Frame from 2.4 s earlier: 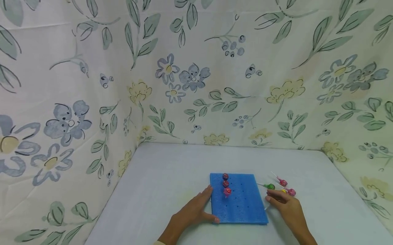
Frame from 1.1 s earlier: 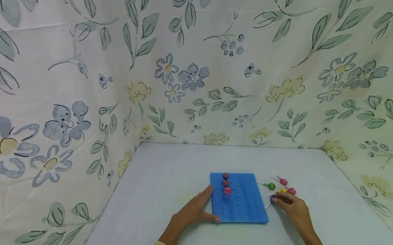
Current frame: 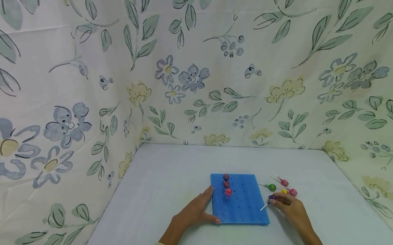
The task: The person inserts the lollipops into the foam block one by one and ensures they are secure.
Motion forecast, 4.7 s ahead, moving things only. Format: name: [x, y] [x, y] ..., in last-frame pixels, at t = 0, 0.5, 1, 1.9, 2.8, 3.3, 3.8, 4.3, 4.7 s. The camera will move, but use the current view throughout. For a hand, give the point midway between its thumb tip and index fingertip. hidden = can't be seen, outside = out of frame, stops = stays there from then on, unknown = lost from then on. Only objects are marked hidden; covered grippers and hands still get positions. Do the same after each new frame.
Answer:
purple lollipop: [271, 198] [275, 194] [272, 194] [265, 191] [249, 194] [239, 196] [233, 196] [231, 198] [230, 199]
right hand: [272, 199] [275, 194] [271, 194] [263, 196] [246, 199] [236, 201] [230, 202] [228, 203] [227, 205]

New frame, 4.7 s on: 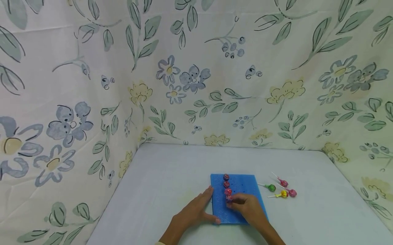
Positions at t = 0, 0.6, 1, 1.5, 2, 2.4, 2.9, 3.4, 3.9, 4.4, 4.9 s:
right hand: [227, 205] [228, 207] [228, 206] [238, 201] [256, 196] [267, 193] [276, 192] [283, 191] [284, 194] [284, 194] [282, 199]

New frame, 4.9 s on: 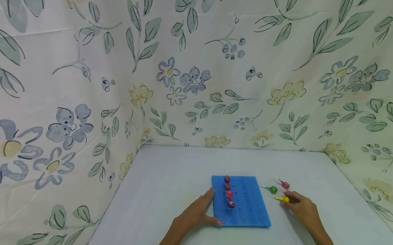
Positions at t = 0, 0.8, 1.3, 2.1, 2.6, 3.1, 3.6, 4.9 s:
yellow lollipop: [286, 199] [285, 197] [285, 191] [285, 192] [282, 187] [278, 187] [269, 185] [249, 179]
right hand: [284, 201] [285, 198] [282, 189] [281, 189] [279, 186] [275, 190] [266, 189] [247, 183]

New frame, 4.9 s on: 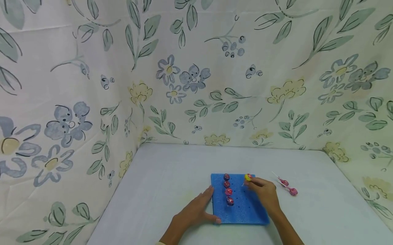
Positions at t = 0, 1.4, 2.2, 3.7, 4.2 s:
yellow lollipop: [248, 178] [235, 177] stops
right hand: [246, 181] [234, 182] [234, 183] [256, 181] [265, 182]

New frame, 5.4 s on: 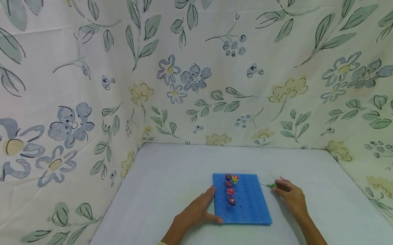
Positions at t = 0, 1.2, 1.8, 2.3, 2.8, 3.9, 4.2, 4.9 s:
green lollipop: [273, 186] [275, 184] [278, 180] [274, 180] [268, 179] [257, 179] [253, 180] [244, 182]
right hand: [274, 186] [275, 185] [277, 178] [271, 179] [266, 181] [255, 184] [251, 185] [241, 186]

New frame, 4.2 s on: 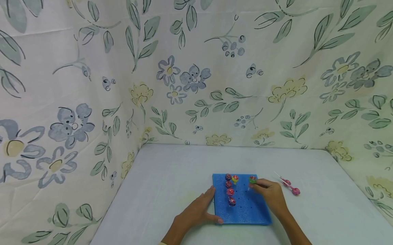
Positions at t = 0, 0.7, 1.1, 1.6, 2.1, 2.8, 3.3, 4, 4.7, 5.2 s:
green lollipop: [252, 180] [244, 182] [241, 182] [239, 184] stops
right hand: [251, 185] [241, 187] [239, 188] [238, 190] [238, 191] [242, 188] [256, 185] [277, 184] [294, 184] [297, 186]

